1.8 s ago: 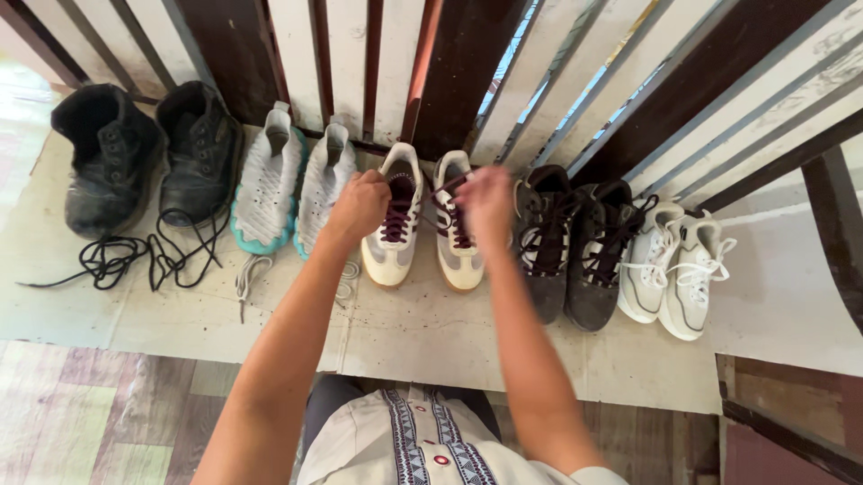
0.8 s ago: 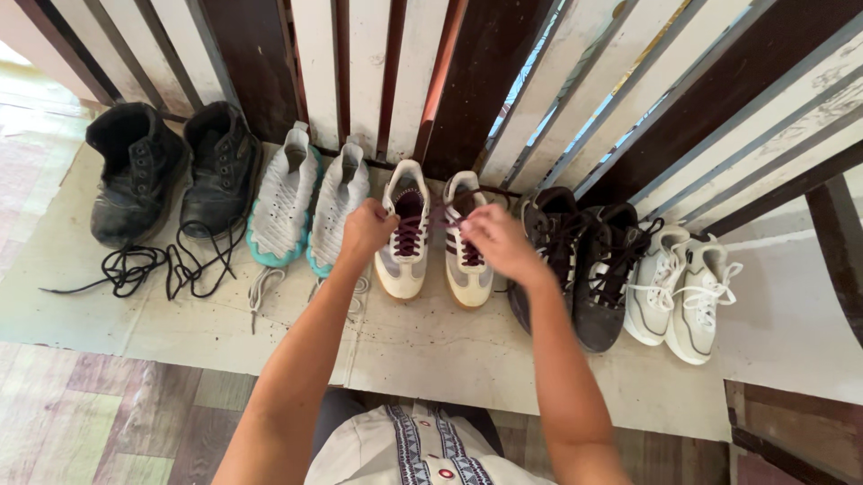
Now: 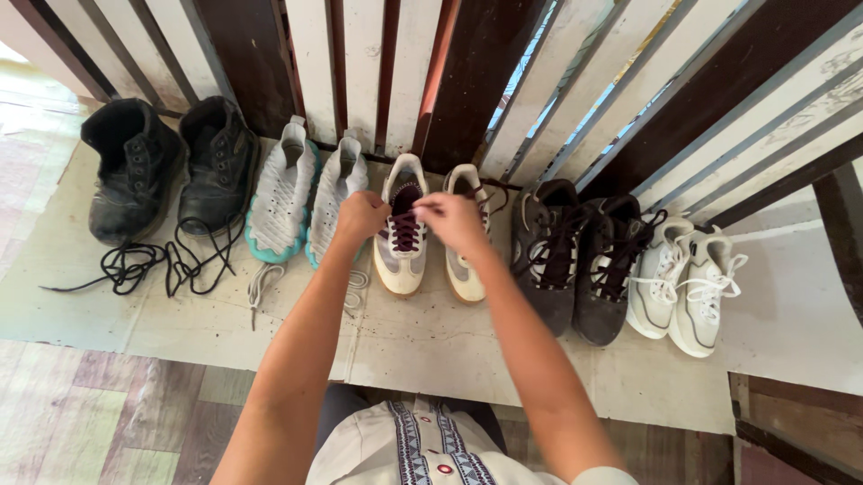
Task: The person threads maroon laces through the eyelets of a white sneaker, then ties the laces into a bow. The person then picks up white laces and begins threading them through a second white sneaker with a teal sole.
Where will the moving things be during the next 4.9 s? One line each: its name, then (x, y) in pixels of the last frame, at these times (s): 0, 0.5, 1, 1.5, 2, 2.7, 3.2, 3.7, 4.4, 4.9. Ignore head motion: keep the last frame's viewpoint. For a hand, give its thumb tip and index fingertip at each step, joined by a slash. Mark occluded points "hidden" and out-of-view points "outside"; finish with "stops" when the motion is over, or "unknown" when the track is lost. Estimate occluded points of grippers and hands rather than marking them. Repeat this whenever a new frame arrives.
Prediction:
left hand: (386, 207)/(382, 209) (384, 209)/(384, 211) (290, 180)/(301, 180) (284, 175)/(294, 153) (409, 201)/(411, 199) (405, 202)/(410, 197) (381, 201)/(386, 204) (399, 206)/(399, 203) (400, 206)/(403, 187) (391, 209)/(386, 205)
right hand: (422, 209)/(419, 202) (395, 211)/(397, 209) (418, 202)/(412, 188) (429, 203)/(426, 193) (428, 208)/(426, 200) (424, 206)/(427, 203) (542, 90)/(535, 89) (453, 214)/(446, 202) (627, 165)/(615, 137) (409, 208)/(406, 202)

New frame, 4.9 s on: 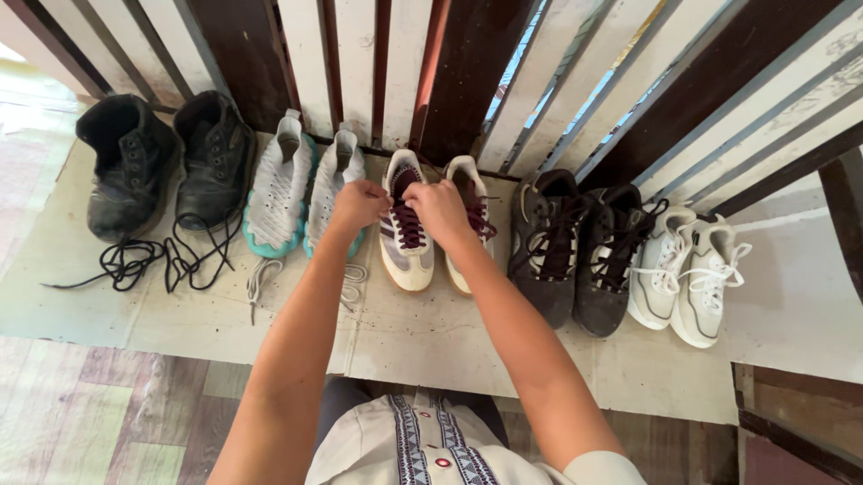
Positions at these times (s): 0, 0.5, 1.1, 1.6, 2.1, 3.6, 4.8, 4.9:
left hand: (390, 202)/(384, 198) (383, 208)/(383, 201) (362, 193)/(361, 191) (252, 124)/(255, 124) (412, 182)/(416, 173) (387, 210)/(379, 191) (399, 192)/(397, 190) (396, 185)/(395, 180)
right hand: (408, 200)/(405, 194) (400, 201)/(400, 201) (411, 195)/(403, 175) (429, 209)/(421, 187) (417, 154)/(409, 138) (431, 196)/(426, 186) (402, 198)/(409, 177) (403, 195)/(414, 173)

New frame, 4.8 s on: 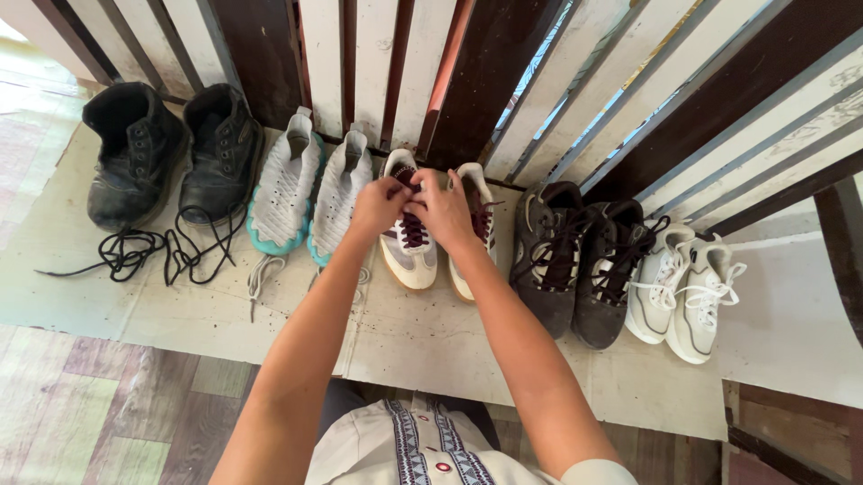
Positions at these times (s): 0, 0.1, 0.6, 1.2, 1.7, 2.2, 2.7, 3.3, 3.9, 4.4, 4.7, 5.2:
white sneaker with maroon stripes: (475, 228) (475, 228) (475, 228) (475, 228) (452, 223) stops
white shoelace: (361, 284) (361, 284) (361, 284) (361, 284) (361, 284) (361, 284) (361, 284) (361, 284) (168, 213) (175, 186) (141, 186) (111, 111)
left hand: (406, 196)/(403, 193) (403, 189)/(402, 184) (413, 200)/(412, 191) (417, 213)/(407, 206) (413, 247)/(382, 194) (322, 306)/(318, 265) (315, 305)/(312, 267) (305, 306)/(302, 268) (304, 304)/(295, 268) (304, 243)/(313, 227) (275, 219)/(287, 222) (197, 163)/(199, 156)
right hand: (409, 203)/(417, 182) (410, 200)/(422, 178) (420, 195)/(429, 172) (446, 194)/(441, 191) (435, 243)/(483, 213) (360, 347)/(359, 301) (351, 349)/(354, 298) (343, 343)/(340, 301) (324, 257)/(326, 256) (346, 241)/(345, 244) (343, 264)/(345, 235) (375, 255)/(369, 258)

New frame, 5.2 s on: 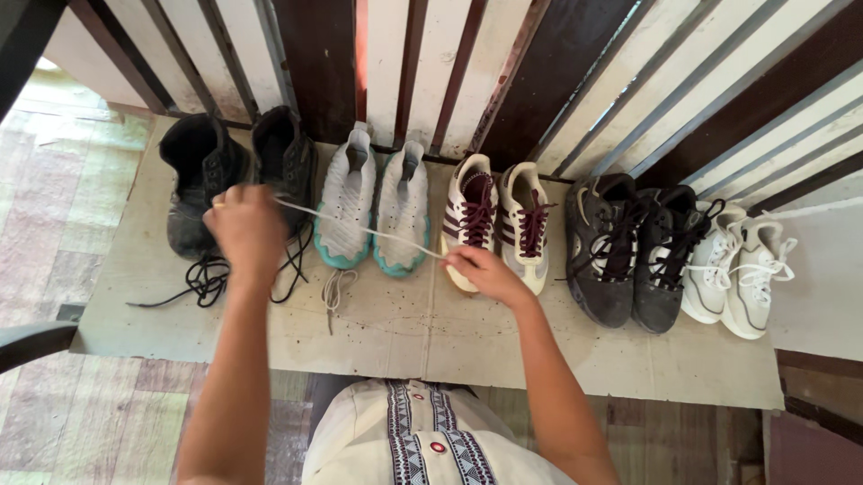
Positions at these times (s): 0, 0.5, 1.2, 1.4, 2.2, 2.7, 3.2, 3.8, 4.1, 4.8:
white shoelace: (364, 230) (317, 218) (311, 214) (309, 211) (309, 209) (307, 211) (311, 209) (311, 211) (309, 211) (327, 222)
left hand: (278, 194)/(276, 185) (396, 238)/(389, 240) (382, 224)/(383, 222) (384, 224)/(386, 222) (386, 224)/(387, 222) (388, 230)/(390, 227) (405, 221)/(408, 213) (402, 231)/(405, 232) (405, 231)/(406, 229) (420, 272)/(388, 221)
right hand: (445, 264)/(437, 266) (408, 246)/(405, 236) (410, 239)/(404, 231) (409, 239)/(403, 228) (400, 239)/(401, 230) (402, 232)/(405, 229) (418, 227)/(420, 215) (419, 238)/(420, 225) (417, 233)/(419, 223) (448, 214)/(444, 215)

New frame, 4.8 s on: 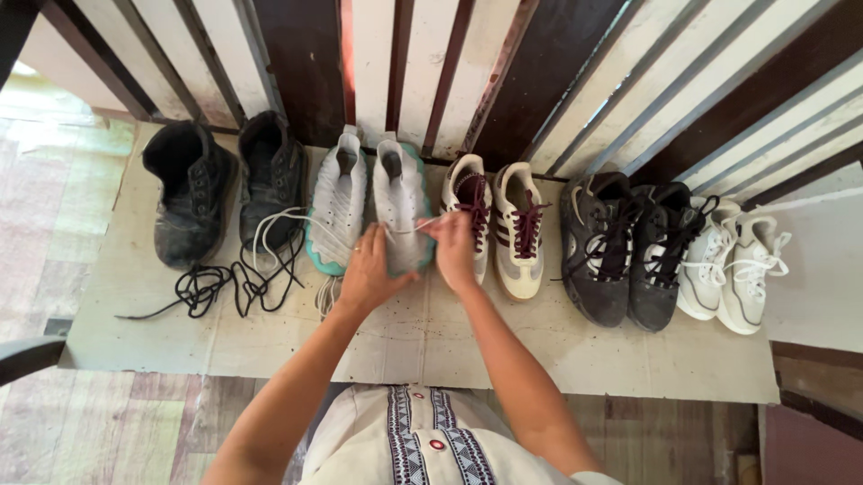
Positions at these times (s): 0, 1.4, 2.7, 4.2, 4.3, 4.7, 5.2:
white sneaker with teal sole: (402, 210) (401, 213) (402, 214) (398, 222) (397, 225) (395, 263) (407, 161)
white shoelace: (317, 226) (375, 217) (382, 204) (402, 218) (405, 218) (452, 199) (456, 208)
left hand: (415, 274)/(380, 222) (344, 225)/(355, 224) (350, 191)/(354, 185) (418, 164)/(415, 163) (422, 166)/(421, 164) (452, 191)/(452, 185) (470, 210)/(470, 194)
right hand: (442, 214)/(438, 216) (396, 228)/(392, 240) (423, 221)/(412, 203) (421, 220)/(426, 217) (413, 230)/(420, 226) (409, 236)/(415, 221) (476, 219)/(462, 202)

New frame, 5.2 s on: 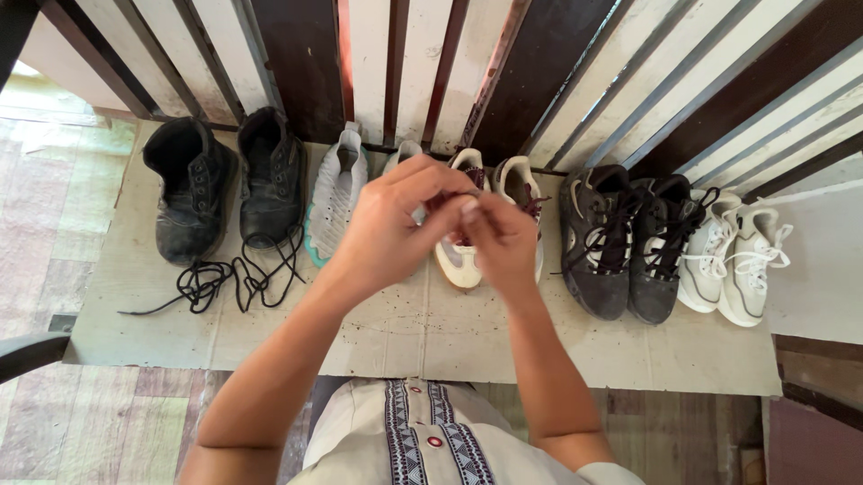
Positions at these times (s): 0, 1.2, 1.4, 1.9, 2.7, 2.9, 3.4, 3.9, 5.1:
white sneaker with teal sole: (403, 155) (403, 210) stops
white shoelace: (452, 202) (417, 226) (416, 226) (421, 225) (412, 229) (408, 231) (398, 235) (394, 231) (381, 212)
left hand: (465, 203)/(466, 187) (403, 222)/(405, 220) (403, 221)/(406, 219) (407, 234)/(398, 203) (394, 250)/(374, 219) (380, 230)/(378, 205) (388, 238)/(387, 213) (384, 221)/(384, 212) (331, 177)/(334, 180)
right hand: (472, 214)/(458, 197) (415, 224)/(419, 218) (415, 224)/(419, 218) (420, 218)/(424, 217) (461, 215)/(474, 199) (427, 215)/(418, 209) (406, 215)/(407, 214) (396, 218)/(402, 218) (403, 236)/(398, 209)

